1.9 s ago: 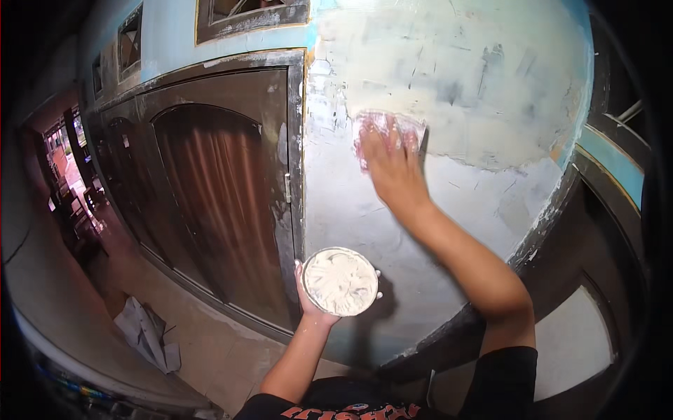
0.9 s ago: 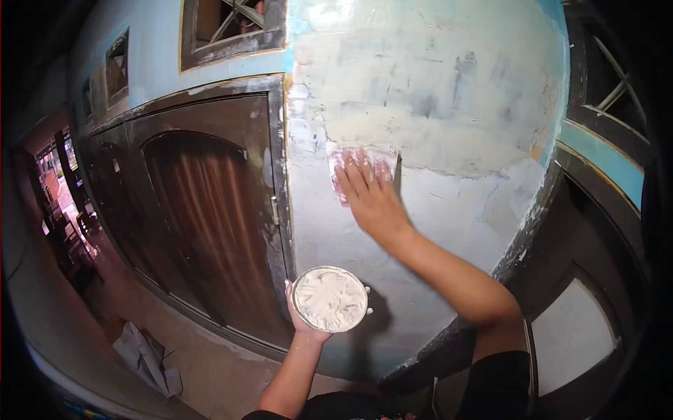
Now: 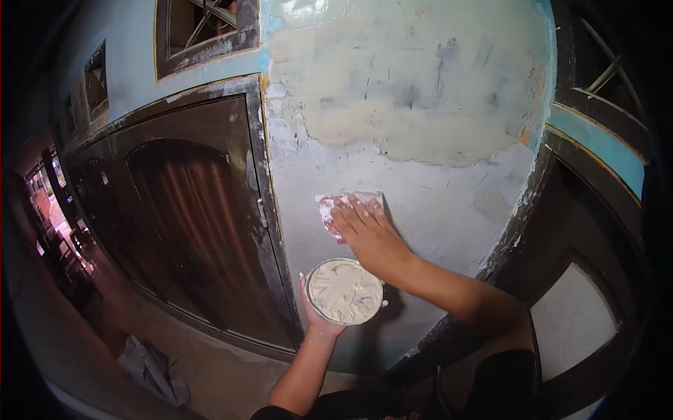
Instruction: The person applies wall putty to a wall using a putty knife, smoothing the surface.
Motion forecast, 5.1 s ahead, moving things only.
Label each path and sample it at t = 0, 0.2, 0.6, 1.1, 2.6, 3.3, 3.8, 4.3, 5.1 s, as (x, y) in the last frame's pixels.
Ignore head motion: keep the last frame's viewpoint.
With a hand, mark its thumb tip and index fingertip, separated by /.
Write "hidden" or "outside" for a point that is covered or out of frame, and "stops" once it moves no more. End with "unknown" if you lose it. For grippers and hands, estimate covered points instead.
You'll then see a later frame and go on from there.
round container of putty: (344, 292) (348, 289) (363, 292) (369, 289) hidden (379, 257) (366, 261) (370, 266) (363, 270)
red putty scraper: (351, 215) (366, 252) (374, 293) (380, 298) (399, 273) (434, 191) (450, 77) (454, 81) (460, 65)
left hand: (299, 274)/(346, 258) (303, 271)/(342, 256) (320, 271)/(362, 261) (322, 274)/(371, 257) unknown
right hand: (351, 238)/(337, 209) (383, 269)/(365, 247) (404, 306)/(375, 287) (406, 318)/(373, 306) (409, 294)/(395, 279) (458, 208)/(443, 186) (439, 100)/(434, 70) (449, 104)/(441, 73) (453, 93)/(444, 62)

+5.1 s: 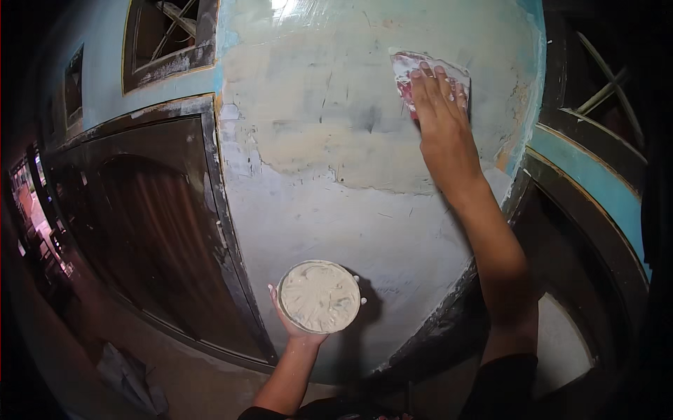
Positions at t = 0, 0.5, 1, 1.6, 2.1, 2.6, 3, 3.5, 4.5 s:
round container of putty: (320, 297) (319, 298) (320, 300) (313, 302) (302, 305) (292, 307) (294, 309) (304, 309) (312, 308)
red putty scraper: (431, 84) (449, 89) (446, 85) (450, 84) (441, 78) (426, 94) (394, 150) (394, 160) (468, 116)
right hand: (421, 115)/(413, 80) (445, 117)/(440, 79) (443, 113)/(434, 75) (447, 111)/(437, 73) (438, 106)/(430, 68) (424, 121)/(411, 82) (389, 173)/(379, 138) (389, 181)/(381, 150) (460, 135)/(454, 100)

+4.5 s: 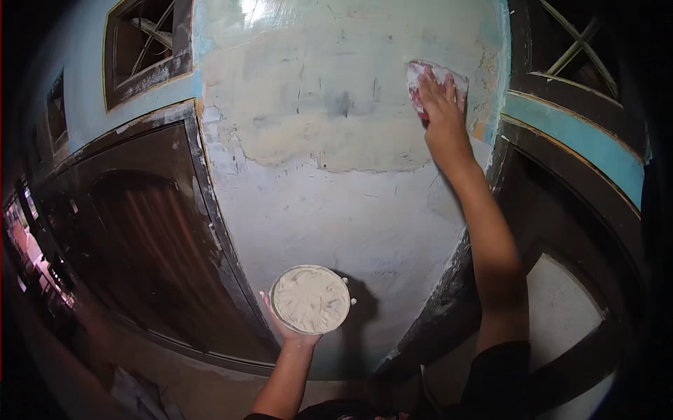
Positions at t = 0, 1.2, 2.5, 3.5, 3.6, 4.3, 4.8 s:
round container of putty: (310, 299) (315, 311) (282, 289) (301, 289) (300, 290) (299, 288) (295, 286)
red putty scraper: (436, 91) (349, 301) (289, 278) (309, 271) (309, 271) (299, 271) (301, 287)
left hand: (260, 291)/(307, 264) (266, 300)/(307, 279) (233, 281)/(267, 256) (248, 295)/(282, 261) (248, 297)/(281, 261) (249, 303)/(276, 265) (245, 305)/(270, 264)
right hand: (432, 111)/(421, 78) (378, 314)/(347, 300) (318, 288)/(286, 291) (334, 287)/(311, 284) (333, 288)/(310, 282) (322, 288)/(298, 278) (327, 301)/(302, 288)

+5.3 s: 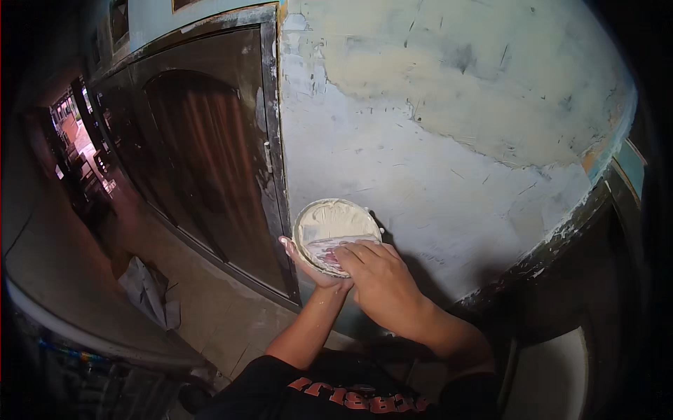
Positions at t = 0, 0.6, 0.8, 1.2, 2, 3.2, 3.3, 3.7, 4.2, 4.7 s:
round container of putty: (338, 238) (334, 238) (337, 238) (341, 242) (376, 234) (345, 224) (340, 227) (322, 210) (313, 204) (323, 203)
red putty scraper: (341, 254) (346, 248) (345, 255) (351, 255) (430, 204) (386, 165) (378, 168) outside hidden hidden
left hand: (276, 243)/(315, 208) (277, 238)/(321, 205) (276, 239)/(325, 204) (280, 241)/(328, 208) (310, 229)/(357, 194) (281, 200)/(337, 177) (280, 201)/(335, 178) (257, 186)/(340, 160) (250, 187)/(319, 158) (264, 181)/(333, 156)
right hand: (355, 277)/(339, 250) (365, 278)/(345, 252) (367, 282)/(347, 258) (372, 283)/(352, 260) (443, 222)/(431, 199) (408, 169)/(393, 152) (399, 175)/(386, 160) outside unknown

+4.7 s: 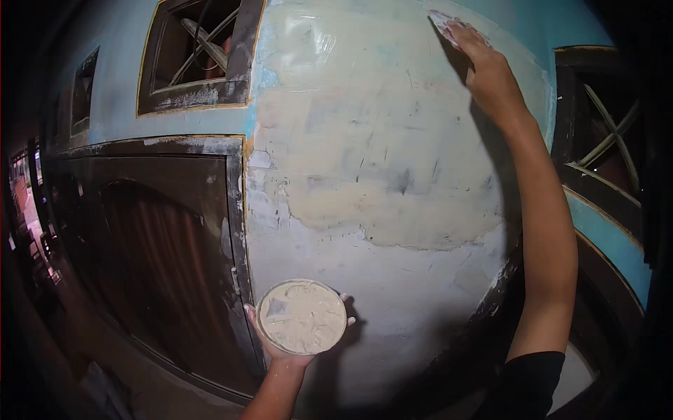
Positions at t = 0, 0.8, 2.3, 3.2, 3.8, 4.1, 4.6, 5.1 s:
round container of putty: (302, 317) (318, 315) hidden (335, 321) (323, 322) (317, 323) (309, 322) (305, 321)
red putty scraper: (456, 33) (478, 26) (497, 56) (506, 60) (479, 49) (464, 38) (437, 8) (439, 11)
left hand: (244, 305)/(302, 276) (261, 301)/(324, 276) unknown
right hand: (479, 60)/(452, 23) (491, 48)/(466, 16) (515, 80)/(492, 47) (515, 87)/(496, 50) (492, 75)/(469, 37) (467, 61)/(442, 29) (450, 27)/(428, 3) (456, 41)/(423, 5)

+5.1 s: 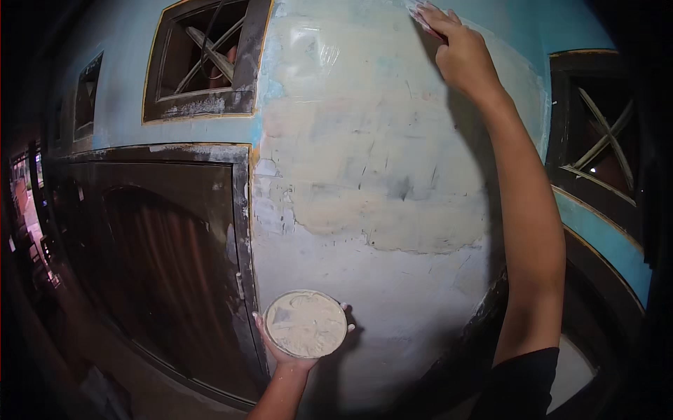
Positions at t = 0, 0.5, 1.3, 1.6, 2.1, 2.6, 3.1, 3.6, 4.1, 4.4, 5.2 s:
round container of putty: (306, 324) (308, 329) (319, 331) (323, 330) (322, 330) (318, 330) (309, 329) (315, 328) (320, 332) (316, 338) (318, 348)
red putty scraper: (431, 19) (431, 49) (490, 60) (479, 100) (503, 108) (469, 65) (453, 36) (494, 56) (482, 68) (469, 84) (346, 349)
left hand: (252, 313)/(306, 288) (255, 317)/(309, 293) (265, 321)/(319, 295) (269, 320)/(324, 294) (268, 320)/(324, 294) (263, 320)/(317, 294) (253, 320)/(304, 292) (258, 317)/(313, 291) (267, 322)/(321, 296) (262, 328)/(316, 301) (267, 336)/(315, 316)
right hand: (448, 49)/(416, 13) (458, 73)/(427, 43) (507, 85)/(485, 52) (501, 121)/(477, 85) (515, 129)/(499, 94) (468, 85)/(451, 55) (463, 60)/(438, 27) (505, 80)/(484, 44) (498, 96)/(481, 61) (478, 109)/(457, 76) (383, 354)/(352, 348)

